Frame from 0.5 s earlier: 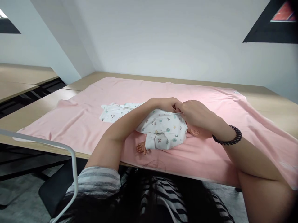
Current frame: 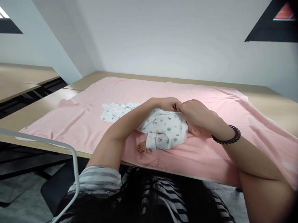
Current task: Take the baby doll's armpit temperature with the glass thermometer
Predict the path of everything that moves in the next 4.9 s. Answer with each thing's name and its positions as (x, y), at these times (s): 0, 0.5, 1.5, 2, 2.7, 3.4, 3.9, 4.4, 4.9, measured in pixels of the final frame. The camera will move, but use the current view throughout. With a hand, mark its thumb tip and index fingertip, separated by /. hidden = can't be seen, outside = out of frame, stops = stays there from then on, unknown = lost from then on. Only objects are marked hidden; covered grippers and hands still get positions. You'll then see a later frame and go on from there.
left hand: (176, 113)/(176, 115) (177, 115)/(179, 114) (176, 114)/(178, 113) (162, 110)/(167, 112) (164, 111)/(170, 113) (163, 111)/(170, 113) (165, 112)/(171, 113) stops
right hand: (185, 110)/(185, 113) (186, 110)/(187, 114) (184, 111)/(183, 111) (176, 113)/(167, 109) (176, 112)/(169, 111) (176, 111)/(169, 111) (172, 111)/(170, 111) stops

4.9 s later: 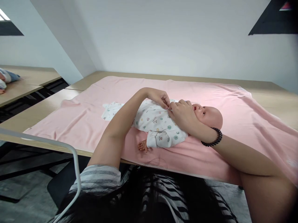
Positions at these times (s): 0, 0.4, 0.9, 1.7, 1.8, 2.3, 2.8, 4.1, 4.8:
left hand: (165, 111)/(171, 112) (164, 112)/(170, 112) (163, 112)/(168, 111) (166, 111)/(170, 111) (166, 111)/(170, 111) (151, 107)/(157, 108) (148, 108)/(157, 111) (151, 109)/(154, 112) (151, 111)/(156, 111)
right hand: (172, 109)/(173, 110) (172, 109)/(171, 108) (171, 109)/(168, 110) (173, 109)/(171, 107) (173, 109)/(171, 107) (160, 106)/(157, 103) (157, 110)/(156, 110) (159, 107)/(157, 109) (158, 107)/(157, 109)

